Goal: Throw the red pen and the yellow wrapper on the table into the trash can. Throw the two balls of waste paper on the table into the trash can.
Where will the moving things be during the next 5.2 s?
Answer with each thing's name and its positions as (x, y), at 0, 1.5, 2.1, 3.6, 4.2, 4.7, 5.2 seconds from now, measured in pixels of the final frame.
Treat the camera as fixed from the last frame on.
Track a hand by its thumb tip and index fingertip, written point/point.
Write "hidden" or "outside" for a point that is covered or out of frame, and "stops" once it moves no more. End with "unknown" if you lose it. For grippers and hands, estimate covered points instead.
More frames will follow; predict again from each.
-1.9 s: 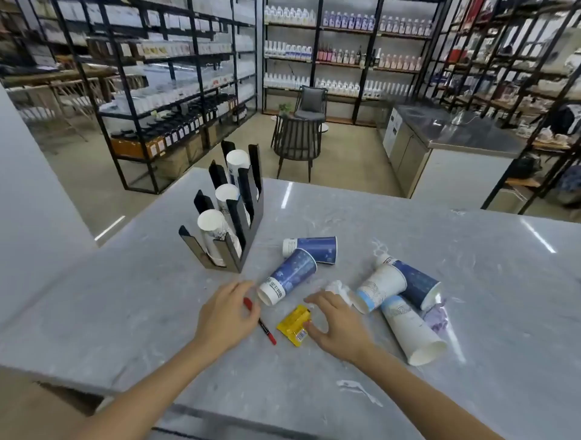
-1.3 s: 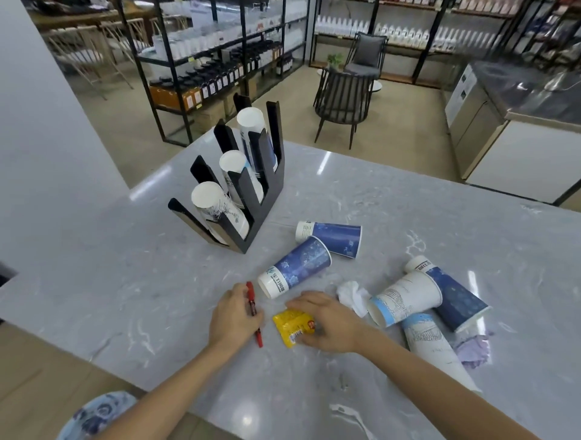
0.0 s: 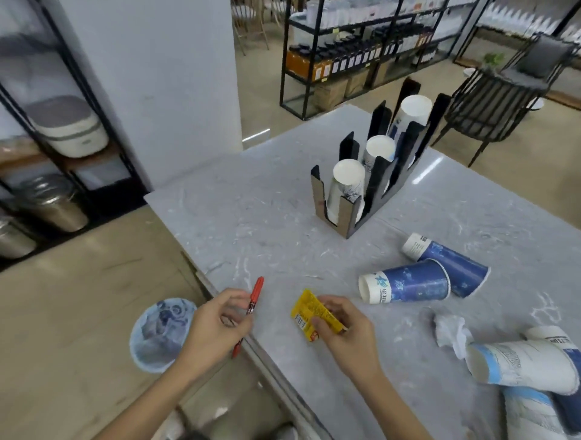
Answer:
red pen: (251, 310) (120, 350) (157, 343) hidden hidden hidden hidden
yellow wrapper: (313, 315) (163, 334) (171, 337) hidden hidden hidden hidden
left hand: (248, 322)/(251, 301) (118, 356)/(119, 348) (158, 348)/(156, 343) (105, 330)/(119, 309) (141, 327)/(161, 301) (257, 377)/(281, 344) (403, 374)/(432, 351)
right hand: (316, 322)/(319, 303) (161, 334)/(166, 325) (171, 339)/(171, 334) (138, 316)/(149, 301) (188, 348)/(202, 327) (313, 419)/(333, 396) outside

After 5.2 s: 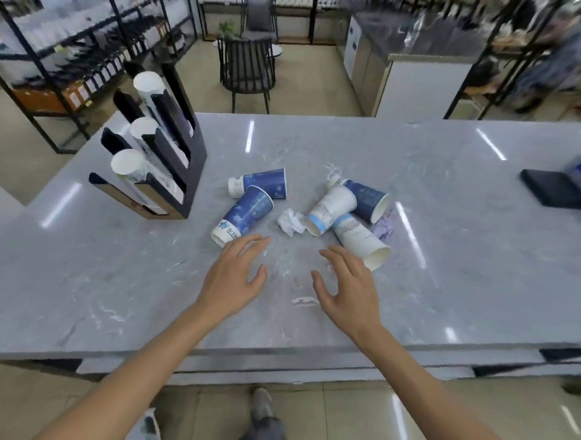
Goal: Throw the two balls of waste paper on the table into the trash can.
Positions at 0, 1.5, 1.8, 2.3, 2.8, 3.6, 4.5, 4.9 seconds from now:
white paper ball: (290, 221) (295, 230) (291, 237) (288, 240) (260, 281) outside outside outside
purple paper ball: (382, 228) (382, 237) (385, 235) (384, 224) (337, 250) (174, 387) outside outside
left hand: (262, 267)/(266, 239) (300, 236)/(293, 233) (294, 244)/(291, 232) (295, 244)/(290, 228) (272, 282)/(263, 264) outside/(83, 432) outside outside
right hand: (316, 273)/(323, 255) (367, 245)/(378, 230) (372, 243)/(377, 232) (366, 230)/(368, 217) (318, 262)/(318, 244) (166, 400)/(162, 374) outside outside

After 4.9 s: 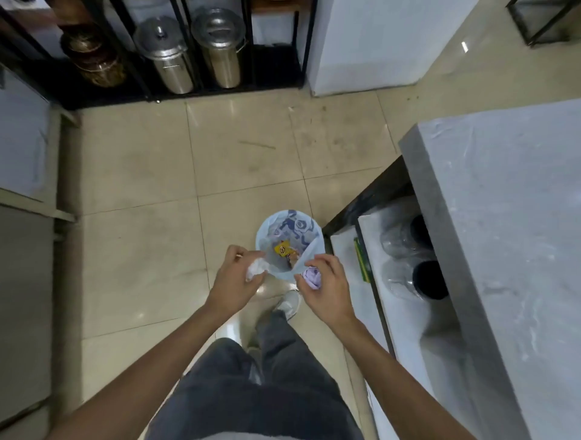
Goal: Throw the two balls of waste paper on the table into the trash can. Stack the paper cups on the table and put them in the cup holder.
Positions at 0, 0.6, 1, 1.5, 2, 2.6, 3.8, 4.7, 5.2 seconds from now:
white paper ball: (256, 268) (267, 247) (276, 244) (287, 236) (287, 236) hidden hidden hidden hidden
purple paper ball: (312, 277) (286, 249) (290, 243) (291, 244) (291, 244) hidden hidden hidden hidden
left hand: (264, 275)/(263, 255) (269, 254)/(267, 242) (275, 249)/(279, 236) (276, 244)/(282, 231) (281, 231)/(292, 212) (299, 250)/(325, 229) outside outside outside
right hand: (297, 280)/(307, 269) (279, 252)/(286, 247) (284, 247)/(290, 240) (288, 243)/(297, 232) (300, 229)/(314, 218) (338, 275)/(369, 262) outside outside outside

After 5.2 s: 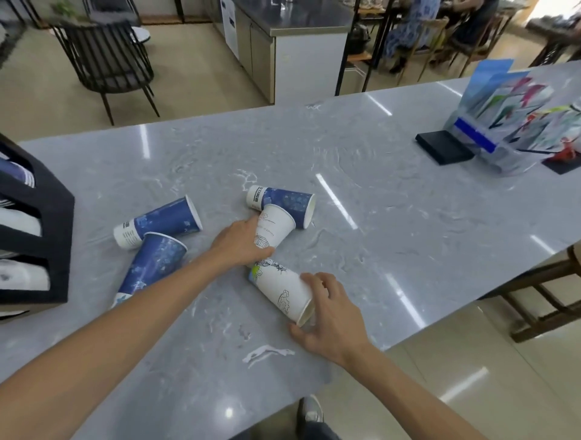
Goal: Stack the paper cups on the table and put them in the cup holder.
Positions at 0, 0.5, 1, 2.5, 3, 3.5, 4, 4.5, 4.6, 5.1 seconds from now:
white paper cup with blue band: (271, 229) (245, 249) (262, 258) (114, 349) (18, 384) outside outside outside outside outside
white paper cup with blue and green band: (283, 289) (313, 274) (305, 252) (124, 328) (14, 363) outside outside outside outside hidden
left hand: (272, 252)/(259, 226) (233, 272)/(244, 228) (241, 278)/(254, 234) (126, 377)/(86, 321) (40, 410)/outside (21, 407)/outside (20, 411)/outside outside outside (22, 336)/(5, 293)
right hand: (289, 327)/(301, 279) (334, 298)/(324, 254) (315, 277)/(297, 227) (150, 353)/(121, 293) (44, 393)/outside outside outside outside outside (74, 314)/(43, 280)

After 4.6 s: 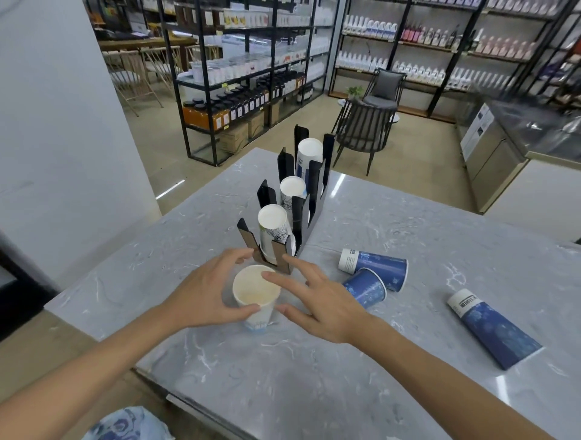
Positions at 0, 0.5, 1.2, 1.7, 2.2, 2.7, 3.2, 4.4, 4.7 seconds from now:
blue snowflake paper cup: (364, 289) (364, 289) (356, 295) (344, 286) (347, 272) (372, 274) (387, 286) (413, 304) (413, 299)
blue snowflake paper cup: (376, 268) (376, 268) (373, 266) (372, 267) (399, 274) (406, 281) (413, 293) (433, 312) (434, 307)
dark blue patterned paper cup: (494, 328) (494, 328) (494, 328) (494, 328) (494, 328) (494, 328) (494, 328) (490, 326) (482, 321)
left hand: (259, 310)/(253, 253) (316, 291)/(315, 259) (362, 313)/(345, 283) (345, 307)/(336, 279) (341, 291)/(341, 258) (364, 290)/(373, 255) (378, 298)/(389, 262) (401, 317)/(414, 285) (401, 313)/(414, 281)
right hand: (278, 304)/(265, 271) (342, 300)/(337, 266) (397, 287)/(400, 256) (392, 287)/(390, 254) (425, 295)/(417, 259) (403, 301)/(403, 250) (401, 315)/(401, 263) (503, 355)/(524, 329) (503, 357)/(511, 317)

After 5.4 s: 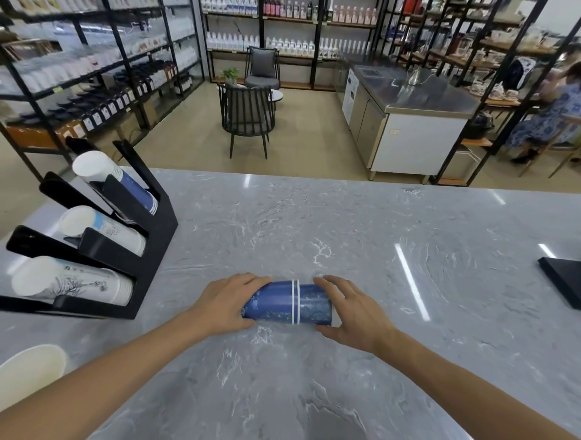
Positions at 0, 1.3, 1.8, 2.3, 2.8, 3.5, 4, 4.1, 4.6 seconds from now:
white paper cup with blue band: (29, 377) (29, 377) (29, 377) (29, 377) (29, 377) (37, 384) (35, 385) (37, 371) (32, 255)
blue snowflake paper cup: (268, 302) (232, 316) (225, 314) (219, 311) stops
blue snowflake paper cup: (297, 302) (241, 308) (226, 303) (221, 301) stops
dark blue patterned paper cup: (314, 304) (245, 298) (223, 286) stops
left hand: (258, 319)/(271, 277) (243, 334)/(241, 284) (232, 334)/(225, 296) (176, 323)/(185, 278) outside/(0, 357) outside outside outside outside
right hand: (316, 326)/(316, 277) (253, 330)/(252, 267) (229, 312)/(232, 258) (210, 313)/(218, 254) (77, 392)/(86, 340) (36, 420)/(62, 355) outside/(72, 352) (35, 426)/(81, 345) outside/(55, 238)

